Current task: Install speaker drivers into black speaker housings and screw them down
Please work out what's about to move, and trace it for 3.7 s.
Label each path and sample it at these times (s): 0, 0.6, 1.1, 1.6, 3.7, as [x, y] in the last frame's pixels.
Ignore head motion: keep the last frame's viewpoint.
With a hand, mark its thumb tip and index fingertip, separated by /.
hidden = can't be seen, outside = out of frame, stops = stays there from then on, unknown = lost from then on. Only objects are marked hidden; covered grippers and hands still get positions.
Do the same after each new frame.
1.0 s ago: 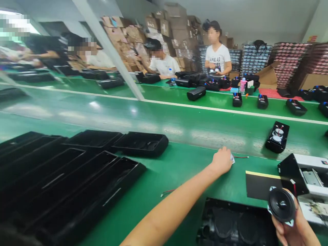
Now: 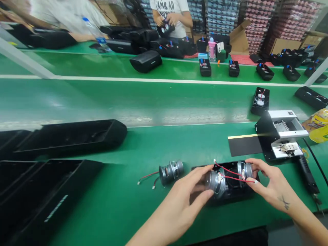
round silver speaker driver with red wire: [245, 172] [239, 179] [236, 177] [236, 179] [206, 217]
left hand: [209, 187]/[214, 167] [211, 186]/[215, 176] [213, 185]/[217, 175] [214, 182]/[218, 176] outside
right hand: [247, 178]/[245, 165] [234, 178]/[241, 169] [232, 180]/[240, 171] [230, 184]/[239, 175] outside

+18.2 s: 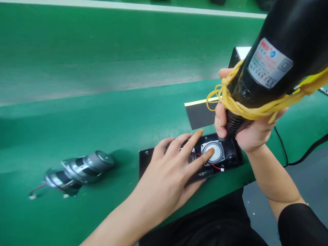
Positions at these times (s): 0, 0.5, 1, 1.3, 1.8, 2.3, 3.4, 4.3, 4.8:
black electric screwdriver with yellow bands: [272, 65] [265, 63] [234, 97] [237, 107] hidden outside outside outside outside
left hand: [201, 171]/[212, 152] [200, 171]/[212, 152] [200, 169]/[213, 151] [200, 168]/[213, 149] [206, 168]/[215, 155] [206, 176]/[214, 157] [205, 174]/[215, 158] [203, 172]/[213, 157] [203, 180]/[213, 160]

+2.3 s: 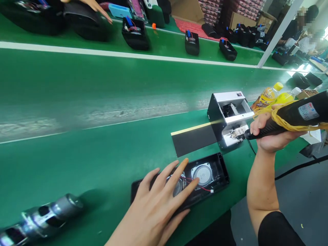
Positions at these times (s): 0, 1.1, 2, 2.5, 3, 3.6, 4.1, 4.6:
black electric screwdriver with yellow bands: [293, 118] [296, 116] [294, 116] [287, 141] [199, 156] [183, 160] [194, 148] [202, 139]
left hand: [192, 204]/[199, 183] [192, 202]/[201, 184] [189, 201]/[199, 183] [189, 211]/[199, 186] [185, 205]/[201, 181] [187, 207]/[201, 180] [187, 208]/[201, 180] [185, 210]/[199, 183]
right hand: [313, 128]/[264, 121] [325, 125]/[273, 112] [321, 126]/[270, 115] outside/[298, 116] [217, 162]/[186, 147] [189, 174]/[174, 150] unknown

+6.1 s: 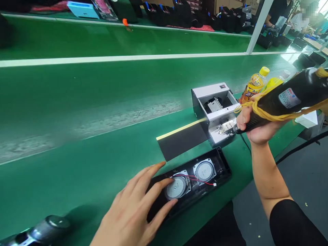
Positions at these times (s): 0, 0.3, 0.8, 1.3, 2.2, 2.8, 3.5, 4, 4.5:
black electric screwdriver with yellow bands: [279, 101] [285, 99] [276, 101] [202, 140] [158, 137] [164, 139] [215, 130] [261, 122] [284, 109]
left hand: [169, 200]/[170, 184] [172, 198]/[172, 182] [174, 197]/[173, 180] [177, 198]/[177, 181] [180, 199]/[179, 180] [179, 198]/[178, 181] [178, 195]/[179, 182] [180, 194]/[179, 177] [179, 194]/[178, 177]
right hand: [294, 111]/[253, 105] [311, 106]/[254, 95] [299, 106]/[251, 96] unknown

